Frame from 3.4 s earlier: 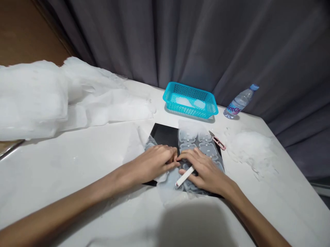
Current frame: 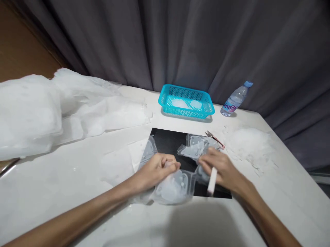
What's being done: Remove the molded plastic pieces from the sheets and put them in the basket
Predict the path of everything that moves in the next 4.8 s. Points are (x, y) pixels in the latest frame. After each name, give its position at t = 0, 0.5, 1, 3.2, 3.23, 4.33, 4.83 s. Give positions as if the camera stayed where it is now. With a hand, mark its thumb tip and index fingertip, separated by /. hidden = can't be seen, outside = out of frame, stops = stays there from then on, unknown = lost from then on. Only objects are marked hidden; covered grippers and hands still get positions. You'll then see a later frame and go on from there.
white flat-handled craft knife: (212, 181) (206, 193) (199, 196) (206, 218) (209, 207) (209, 170) (215, 181)
translucent sheet of molded pieces: (200, 156) (204, 156) (206, 155) (199, 180) (198, 185) (183, 164) (183, 165)
translucent plastic sheet section: (157, 177) (153, 180) (152, 177) (86, 113) stops
translucent molded plastic piece: hidden hidden hidden hidden hidden (179, 133) (191, 141)
left hand: (181, 165)/(169, 173) (186, 181)/(185, 184) (190, 182)/(183, 185) unknown
right hand: (202, 163)/(198, 167) (195, 181)/(187, 178) (191, 185)/(192, 183) (183, 197)/(180, 181) (192, 180)/(189, 169) (199, 164)/(200, 154) (201, 183)/(211, 182)

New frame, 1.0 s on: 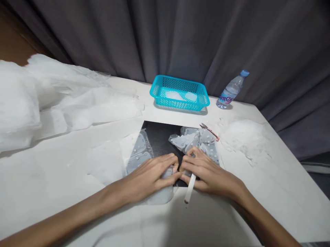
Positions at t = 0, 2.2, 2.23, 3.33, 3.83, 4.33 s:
white flat-handled craft knife: (190, 188) (194, 210) (198, 199) (202, 163) (206, 173) (225, 145)
translucent sheet of molded pieces: (197, 148) (187, 173) (185, 177) (174, 157) stops
translucent plastic sheet section: (144, 172) (67, 105) stops
translucent molded plastic piece: hidden hidden hidden (171, 126) (182, 134) (184, 134)
translucent molded plastic piece: hidden hidden hidden (154, 131) (160, 131) (162, 132)
right hand: (182, 178)/(184, 176) (171, 191)/(168, 175) (181, 172)/(178, 162) (191, 156)/(193, 147) (192, 176)/(203, 174) (231, 129)/(200, 142)

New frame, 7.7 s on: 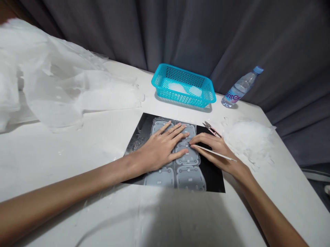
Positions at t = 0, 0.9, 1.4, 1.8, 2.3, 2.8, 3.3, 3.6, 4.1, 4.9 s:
white flat-handled craft knife: (214, 152) (223, 151) (214, 153) (219, 155) (208, 159) (212, 136) (219, 152) (233, 150) (204, 150) (206, 152)
translucent molded plastic piece: (188, 132) (188, 132) (188, 132) (188, 132) (188, 132) (189, 127) (184, 129) (181, 128) (185, 129) (182, 130)
right hand: (195, 147)/(190, 147) (202, 146)/(198, 146) (197, 147)/(192, 147) (199, 148)/(196, 148) (191, 147)/(187, 145) (200, 123)/(195, 125) (195, 137)/(190, 132) (217, 131)/(201, 137) (192, 138)/(188, 138) (192, 139)/(190, 141)

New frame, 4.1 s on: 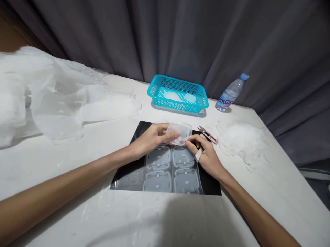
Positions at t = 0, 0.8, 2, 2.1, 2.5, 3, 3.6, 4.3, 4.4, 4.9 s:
white flat-handled craft knife: (199, 154) (201, 156) (180, 127) (191, 122) (191, 128) (188, 132) (192, 132) (191, 140) (189, 139) (203, 129)
translucent molded plastic piece: (179, 134) (176, 136) (181, 148) (178, 144) (176, 143) (180, 147) (172, 139) (176, 150) (175, 150) (180, 146)
left hand: (184, 134)/(183, 138) (183, 142)/(181, 141) (176, 149)/(173, 156) (174, 142)/(170, 149) (180, 136)/(178, 137) (176, 148)/(177, 151) (173, 134)/(171, 134) (181, 141)/(179, 143) (180, 145)/(180, 146) (180, 141)/(179, 143)
right hand: (187, 143)/(184, 143) (186, 145)/(186, 146) (181, 124)/(181, 128) (182, 120)/(184, 129) (177, 130)/(179, 136) (183, 130)/(183, 134) (180, 132)/(184, 140) (185, 142)/(185, 146) (187, 139)/(185, 143) (193, 130)/(193, 133)

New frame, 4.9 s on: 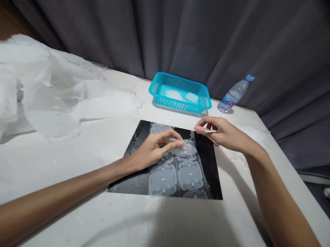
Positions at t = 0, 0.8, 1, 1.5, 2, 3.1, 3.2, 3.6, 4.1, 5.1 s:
white flat-handled craft knife: (207, 131) (243, 128) (270, 131) (265, 130) (188, 143) (179, 145) (180, 146) (187, 146) (181, 152) (198, 132)
translucent molded plastic piece: (183, 148) (219, 130) (245, 140) hidden hidden hidden hidden hidden hidden hidden
translucent molded plastic piece: (160, 130) (160, 130) (160, 130) (160, 130) (160, 130) (160, 130) (160, 130) (160, 130) (160, 130) (157, 138)
left hand: (183, 143)/(182, 145) (187, 158)/(182, 135) (187, 162)/(184, 140) (179, 150)/(180, 137) (162, 155)/(163, 138) (163, 156)/(163, 136) (163, 156)/(163, 136) (162, 157)/(164, 136) (161, 160)/(161, 150) (154, 136)/(157, 137)
right hand: (196, 132)/(196, 135) (231, 127)/(229, 129) (257, 129)/(256, 134) (263, 124)/(256, 128) (165, 144)/(168, 144) (163, 144)/(163, 146) (164, 144)/(164, 146) (168, 145)/(168, 146) (164, 147)/(160, 145) (166, 138)/(161, 143)

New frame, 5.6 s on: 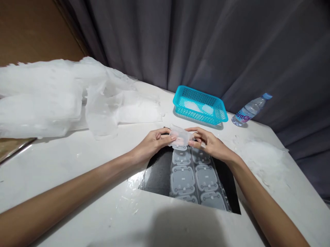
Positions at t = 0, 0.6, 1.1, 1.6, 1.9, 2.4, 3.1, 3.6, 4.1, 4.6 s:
white flat-handled craft knife: (200, 141) (201, 146) (199, 143) (197, 143) (191, 139) (204, 148) (201, 151) (205, 133) (210, 157) (211, 150)
translucent molded plastic piece: (180, 139) (178, 142) (182, 157) (184, 158) (182, 160) (184, 151) (178, 153) (182, 154) (180, 147) (185, 143)
left hand: (180, 137)/(180, 137) (186, 144)/(185, 144) (186, 157)/(182, 155) (183, 157)/(183, 162) (184, 167)/(189, 166) (177, 156)/(183, 153) (184, 152)/(185, 152) (183, 154)/(187, 154) (182, 148)/(182, 148) (186, 153)/(183, 144)
right hand: (188, 142)/(185, 132) (189, 139)/(188, 136) (189, 142)/(185, 142) (188, 147)/(189, 150) (191, 137)/(190, 140) (194, 149)/(194, 151) (189, 150)/(191, 154) (202, 128)/(201, 129) (190, 149)/(190, 148) (196, 137)/(197, 138)

